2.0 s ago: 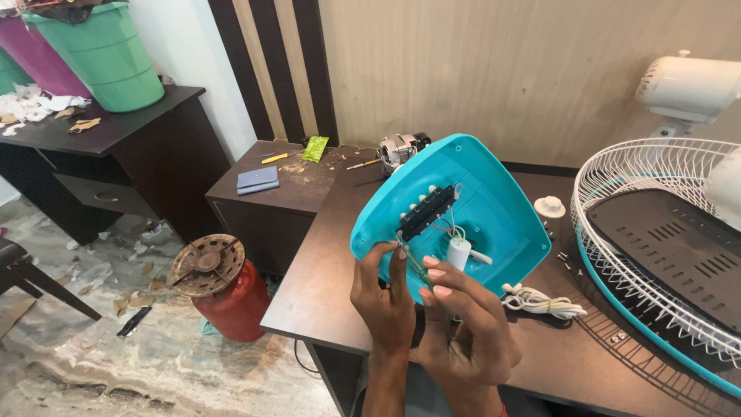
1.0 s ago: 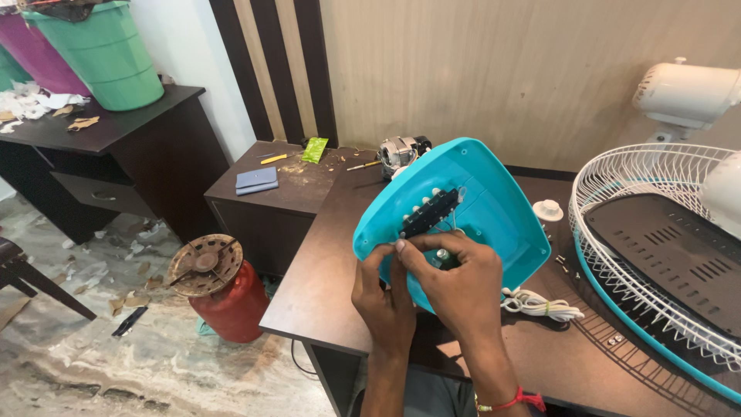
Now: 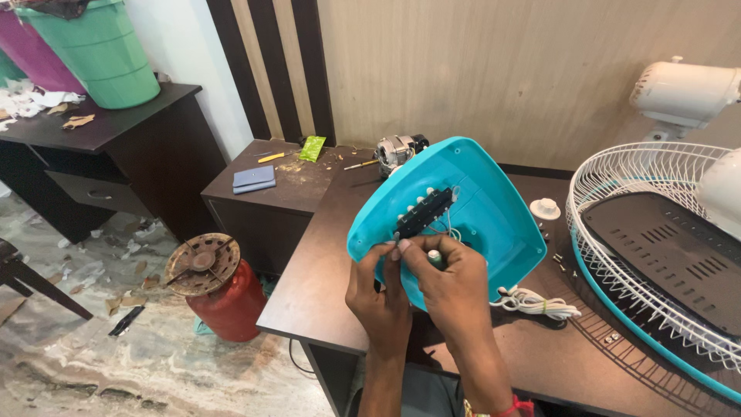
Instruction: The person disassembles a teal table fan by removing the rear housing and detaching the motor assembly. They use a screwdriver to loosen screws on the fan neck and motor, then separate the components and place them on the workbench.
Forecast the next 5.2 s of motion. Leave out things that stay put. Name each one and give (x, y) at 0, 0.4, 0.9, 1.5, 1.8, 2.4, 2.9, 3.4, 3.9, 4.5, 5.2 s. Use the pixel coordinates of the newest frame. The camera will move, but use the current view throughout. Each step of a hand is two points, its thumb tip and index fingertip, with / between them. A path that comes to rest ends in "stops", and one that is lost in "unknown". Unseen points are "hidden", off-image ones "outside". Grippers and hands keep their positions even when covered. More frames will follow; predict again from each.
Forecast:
green-handled screwdriver: (435, 258) (499, 264) (607, 297) (678, 368) (662, 362) (651, 322) (466, 233) (497, 221) (517, 241) (539, 312) (545, 336)
black switch assembly with white buttons: (424, 213) (424, 213) (424, 213) (424, 213) (424, 213) (424, 213) (422, 216) (426, 222) (433, 230) (460, 302) (492, 340)
left hand: (394, 252)/(390, 245) (395, 251)/(389, 245) (393, 251)/(387, 244) (395, 251)/(387, 245) (394, 251)/(387, 245) (394, 251)/(382, 245) (393, 252)/(384, 243) (394, 254)/(385, 249) (396, 261)/(386, 252) (387, 264)/(384, 250) (384, 262)/(380, 250)
right hand: (404, 244)/(402, 250) (450, 253)/(448, 253) (553, 290)/(557, 278) (640, 354)/(651, 338) (629, 351)/(646, 341) (594, 300)/(615, 282) (436, 227)/(443, 175) (455, 213)/(457, 191) (471, 237)/(473, 220) (506, 296)/(503, 285) (537, 326)/(527, 309)

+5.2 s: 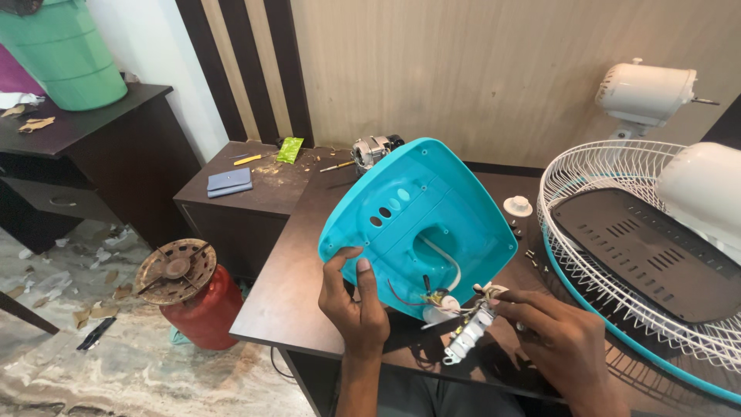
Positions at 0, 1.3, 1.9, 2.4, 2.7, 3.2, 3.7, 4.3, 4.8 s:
green-handled screwdriver: (519, 329) (520, 352) (515, 328) (476, 346) (456, 338) (499, 292) (473, 294) (443, 309) (433, 322)
black switch assembly with white buttons: (469, 335) (477, 361) (481, 332) (446, 346) (428, 334) (464, 283) (436, 277) (417, 307) (391, 299)
left hand: (362, 263)/(358, 251) (361, 262)/(356, 250) (358, 262)/(359, 252) (360, 262)/(359, 251) (359, 264)/(359, 252) (359, 262)/(357, 249) (357, 259)/(355, 248) (350, 262)/(349, 249) (343, 268)/(348, 247)
right hand: (512, 320)/(502, 304) (498, 411)/(478, 308) (476, 351)/(482, 309) (449, 368)/(427, 313) (427, 359)/(422, 307) (442, 303)/(456, 264) (414, 287)/(440, 257) (394, 326)/(440, 267) (402, 311)/(420, 278)

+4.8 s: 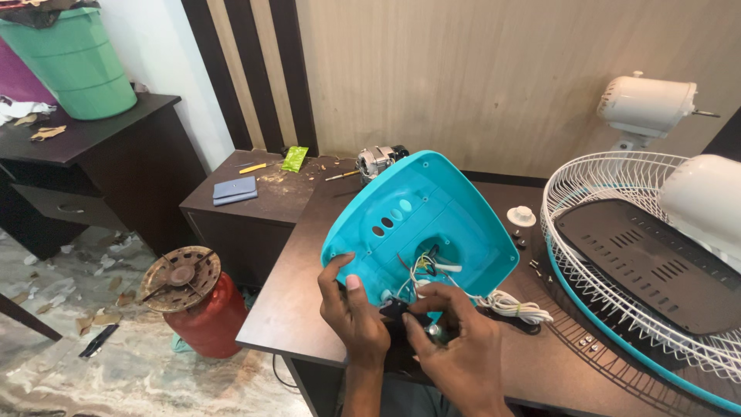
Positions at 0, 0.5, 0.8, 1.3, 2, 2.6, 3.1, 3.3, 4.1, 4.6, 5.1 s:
teal table fan body with motor: (420, 239) (420, 239) (422, 239) (422, 240) (415, 248) (370, 257) (355, 260) (342, 256) (316, 248) stops
green-handled screwdriver: (437, 332) (446, 330) (457, 321) hidden hidden hidden hidden hidden (392, 352) (436, 202) (424, 210)
black switch assembly with white buttons: (395, 309) (409, 295) (415, 299) (422, 302) (422, 311) (392, 318) (366, 320) (347, 314) (285, 290) (275, 285) hidden
left hand: (348, 278)/(353, 257) (349, 281)/(350, 259) (368, 267)/(329, 265) (372, 276)/(375, 258) (393, 177)/(410, 209) (385, 206)/(403, 226) (300, 202)/(325, 206) (256, 288)/(275, 268) (296, 250)/(264, 257) (275, 246)/(262, 249) (265, 249)/(269, 253)
right hand: (406, 321)/(424, 288) (419, 308)/(429, 305) (431, 305)/(445, 305) (440, 300)/(540, 214) (429, 300)/(494, 216) (408, 311)/(465, 221) (377, 307)/(455, 233) (360, 309)/(441, 237) (346, 345)/(388, 254) (392, 240)/(376, 190) (374, 238)/(362, 207)

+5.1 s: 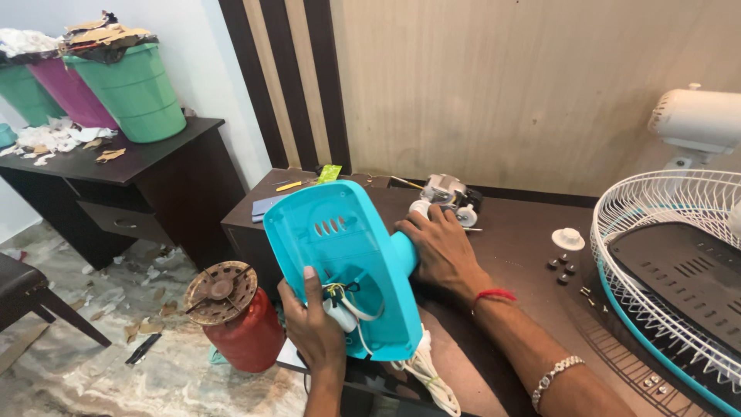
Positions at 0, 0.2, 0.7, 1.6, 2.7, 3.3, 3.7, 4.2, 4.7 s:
teal table fan body with motor: (350, 269) (356, 276) (333, 287) (359, 262) (360, 267) (374, 272) (363, 268) (366, 261) (368, 261)
green-handled screwdriver: (463, 229) hidden hidden hidden (628, 314) (587, 312) (587, 306) (538, 272) (520, 311)
left hand: (306, 269)/(309, 272) (291, 270)/(312, 275) (263, 255)/(294, 265) (327, 224)/(341, 230) (298, 219)/(330, 224) (356, 290)/(342, 270) (465, 343)/(457, 276) (465, 334)/(447, 277) (467, 338)/(456, 279)
right hand: (411, 257)/(398, 227) (422, 272)/(406, 234) (416, 302)/(402, 267) (438, 315)/(442, 287) (648, 291)/(606, 281) (592, 302)/(572, 288) (584, 290)/(572, 278) (534, 260)/(522, 254) (512, 299)/(506, 296)

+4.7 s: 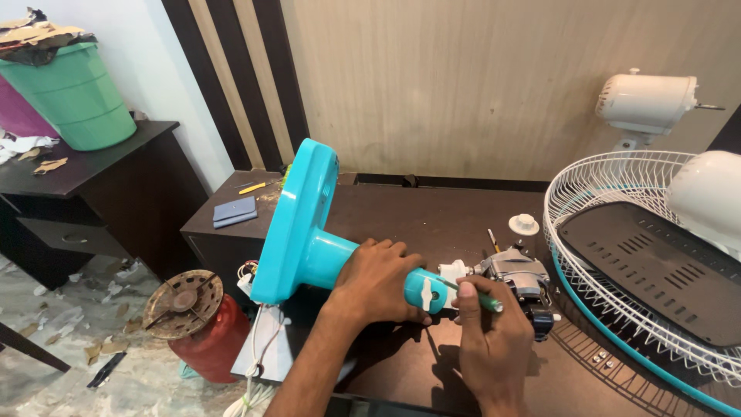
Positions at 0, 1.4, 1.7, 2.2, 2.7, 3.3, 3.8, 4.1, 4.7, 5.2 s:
green-handled screwdriver: (475, 297) (464, 310) (469, 310) (465, 307) (468, 309) (465, 305) stops
right hand: (465, 285)/(462, 282) (452, 305)/(461, 297) (457, 303)/(467, 299) (448, 304)/(461, 297) (452, 301)/(465, 298) (451, 305)/(473, 286) (451, 308)/(470, 290) (454, 307)/(476, 285) (446, 310)/(459, 286) (452, 307)/(476, 286)

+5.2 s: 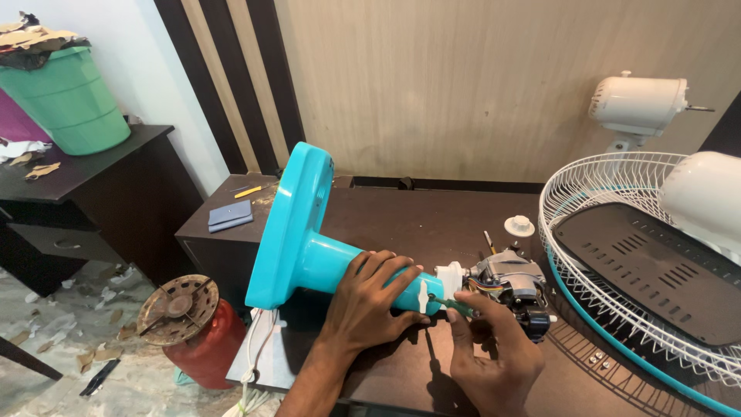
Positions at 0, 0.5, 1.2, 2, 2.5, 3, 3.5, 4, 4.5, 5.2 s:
teal table fan body with motor: (320, 259) (319, 258) (319, 260) (320, 261) (327, 247) stops
green-handled screwdriver: (457, 306) (456, 303) (457, 303) (460, 300) (457, 296) (458, 295) (464, 293) (465, 290) stops
left hand: (430, 325)/(417, 269) (427, 326)/(413, 270) (427, 323)/(412, 271) (370, 308)/(384, 306) (407, 283)/(413, 283) (410, 271)/(418, 275) (409, 271)/(419, 276) (409, 269)/(420, 277) (411, 269)/(421, 277) (403, 268)/(421, 277)
right hand: (448, 309)/(472, 288) (451, 308)/(473, 284) (454, 313)/(467, 292) (462, 304)/(475, 283) (457, 304)/(470, 281) (452, 304)/(469, 275) (460, 300)/(478, 269) (460, 301)/(479, 273) (463, 302)/(479, 275) (464, 303)/(472, 278)

